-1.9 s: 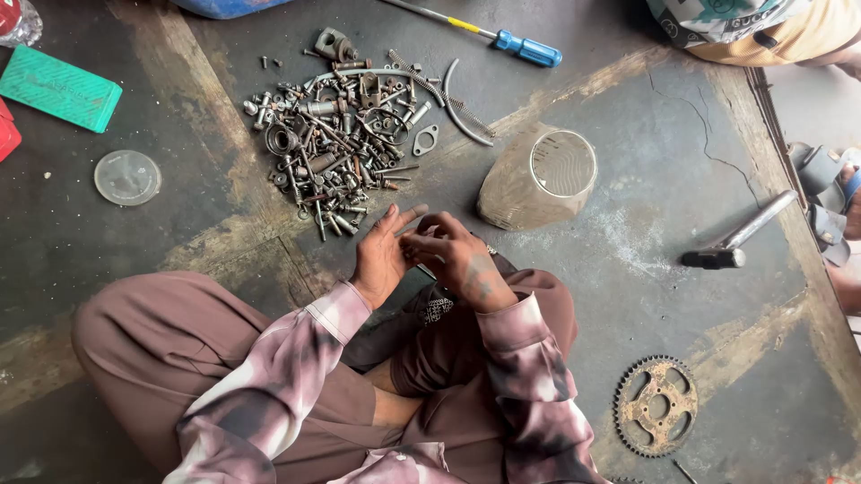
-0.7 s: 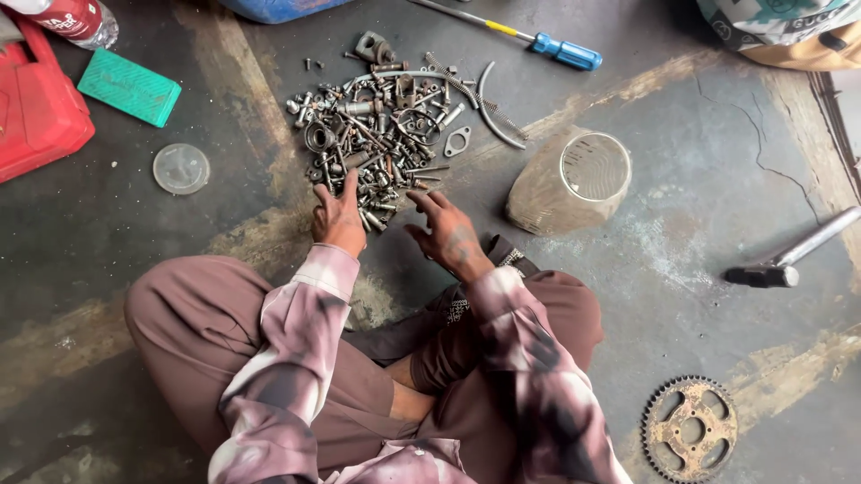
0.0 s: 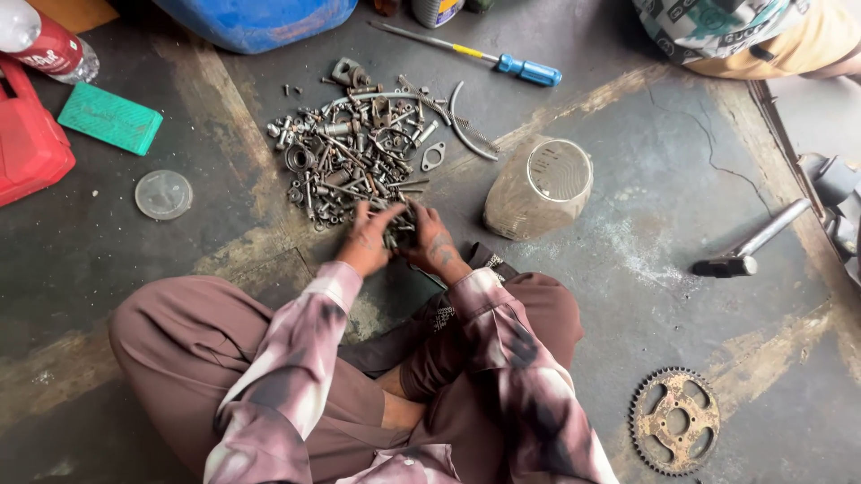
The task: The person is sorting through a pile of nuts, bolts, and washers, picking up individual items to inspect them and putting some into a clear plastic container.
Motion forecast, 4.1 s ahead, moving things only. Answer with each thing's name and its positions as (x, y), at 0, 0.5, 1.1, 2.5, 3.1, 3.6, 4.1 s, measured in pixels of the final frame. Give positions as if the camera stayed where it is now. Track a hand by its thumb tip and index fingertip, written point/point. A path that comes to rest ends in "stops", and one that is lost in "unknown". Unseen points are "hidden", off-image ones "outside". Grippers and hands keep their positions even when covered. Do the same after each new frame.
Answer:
left hand: (387, 254)/(403, 209) (385, 248)/(385, 196) (401, 274)/(386, 218) (403, 214)/(408, 216) (324, 214)/(325, 205) (351, 223)/(346, 215) (396, 229)/(397, 221)
right hand: (398, 250)/(410, 195) (411, 225)/(423, 208) (412, 221)/(421, 211) (406, 230)/(406, 207) (410, 232)/(408, 214) (405, 240)/(404, 222) (407, 227)/(410, 207)

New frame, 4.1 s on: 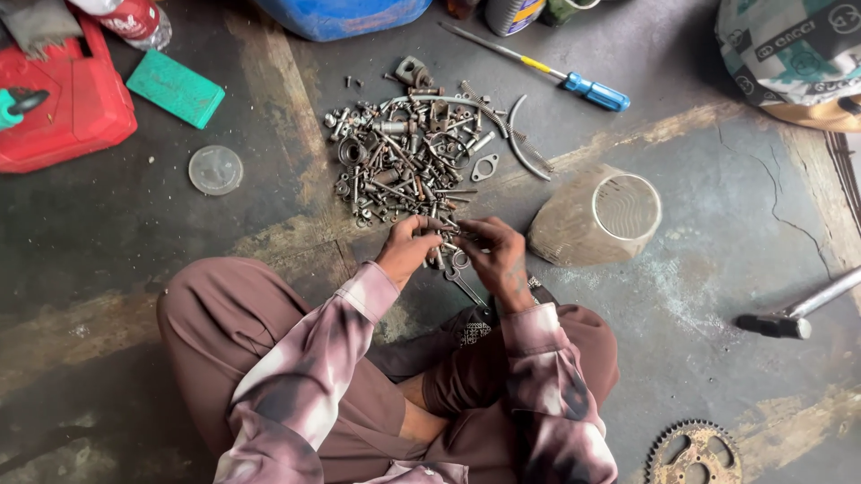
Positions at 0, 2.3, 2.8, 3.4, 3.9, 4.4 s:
long silver bolt: hidden hidden hidden (446, 230) (468, 226) (468, 228)
right hand: (455, 241)/(460, 220) (443, 228)/(437, 216) (449, 232)/(447, 222) (466, 236)/(456, 224) (493, 218)/(480, 233) (490, 218)/(482, 240)

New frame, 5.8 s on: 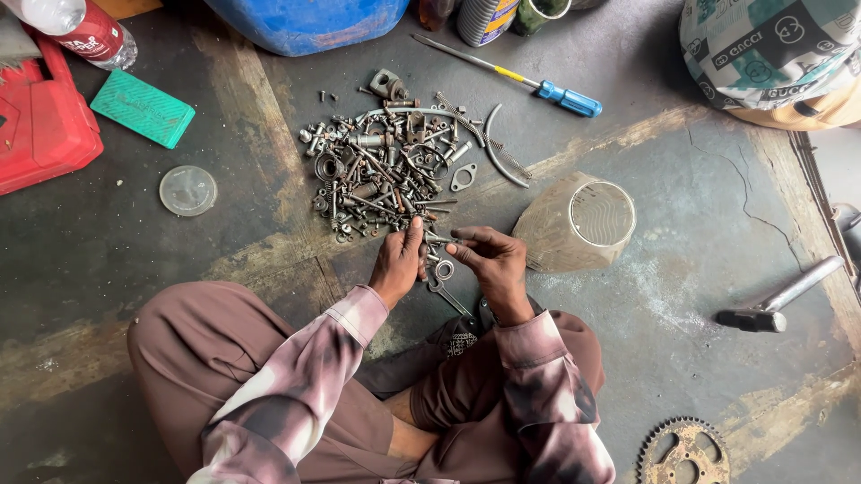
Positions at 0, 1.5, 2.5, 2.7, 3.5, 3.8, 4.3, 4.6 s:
long silver bolt: (439, 239) (443, 243) (448, 241) (446, 242) (452, 241) (460, 240) (444, 258) hidden
left hand: (417, 218)/(419, 255) (422, 223)/(423, 257) (429, 225)/(429, 255) (426, 225)/(429, 256) (439, 230)/(435, 251) (446, 240)/(447, 244) (439, 235)/(453, 243) (434, 241)/(442, 243)
right hand: (452, 249)/(457, 232) (457, 254)/(460, 239) (461, 253)/(464, 240) (461, 255)/(465, 242) (474, 234)/(467, 253) (480, 225)/(469, 253) (456, 241)/(463, 240) (604, 182)/(575, 195)

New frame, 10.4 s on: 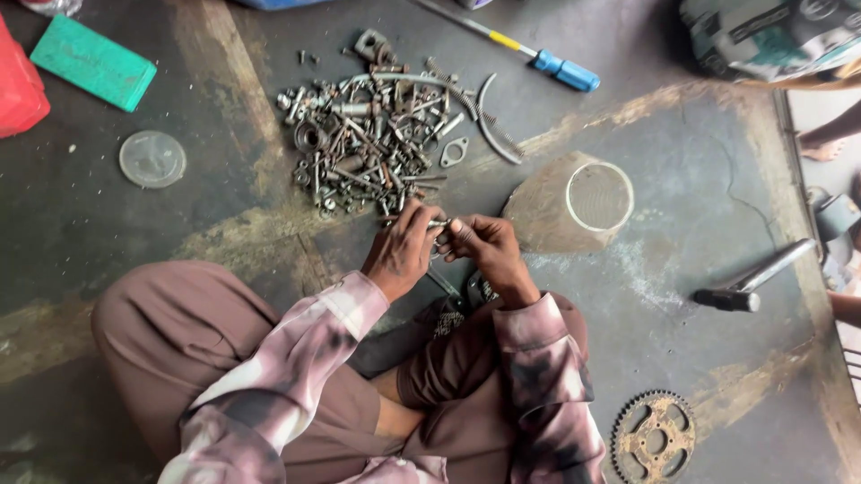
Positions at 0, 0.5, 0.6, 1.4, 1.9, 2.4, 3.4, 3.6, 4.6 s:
silver bolt with nut: (440, 223) (434, 223) (435, 222) (438, 216) (589, 211) hidden hidden hidden hidden
dark metal sleeve ring: (309, 137) (309, 137) (309, 137) (309, 137) (309, 137) (309, 137) (421, 210) (436, 221) (467, 206)
left hand: (433, 230)/(434, 220) (436, 227)/(431, 218) (432, 231)/(428, 220) (444, 228)/(456, 231) (441, 222)/(441, 209) (348, 162)/(353, 138) (425, 220)/(434, 189) (433, 224)/(441, 206) (442, 223)/(452, 218)
right hand: (456, 225)/(445, 235) (448, 217)/(449, 231) (444, 221)/(453, 229) (446, 212)/(440, 210) (563, 220)/(586, 221) (585, 201)/(596, 205) (456, 234)/(474, 207) (454, 233)/(460, 207) (481, 211)/(471, 210)

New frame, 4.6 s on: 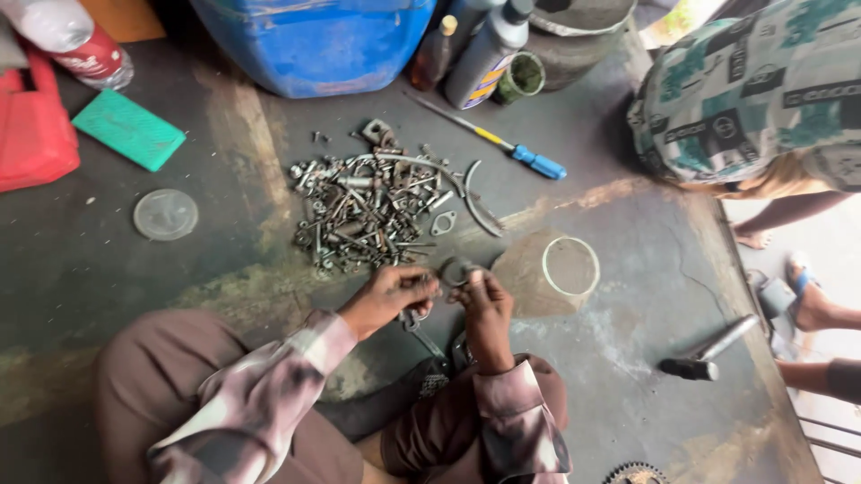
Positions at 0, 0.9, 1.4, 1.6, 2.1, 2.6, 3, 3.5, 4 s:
dark metal sleeve ring: (456, 272) (461, 281) (454, 289) (451, 292) (443, 301) (443, 301) hidden hidden hidden
round metal bushing: (433, 285) (433, 288) (426, 288) (425, 286) (565, 284) hidden hidden hidden hidden
small metal nut: hidden hidden hidden hidden hidden hidden (421, 276) (431, 280) (437, 283)
left hand: (434, 285)/(442, 282) (439, 307)/(438, 274) (418, 300)/(432, 260) (415, 296)/(434, 261) (402, 288)/(407, 264) (397, 290)/(401, 271) (416, 293)/(420, 276) (421, 285)/(429, 272) (427, 285)/(428, 277)
right hand: (468, 277)/(459, 276) (456, 288)/(461, 278) (425, 307)/(432, 280) (430, 300)/(435, 279) (550, 286)/(561, 291) (464, 289)/(466, 282) (429, 293)/(434, 263) (435, 291)/(438, 275) (433, 294)/(440, 278)

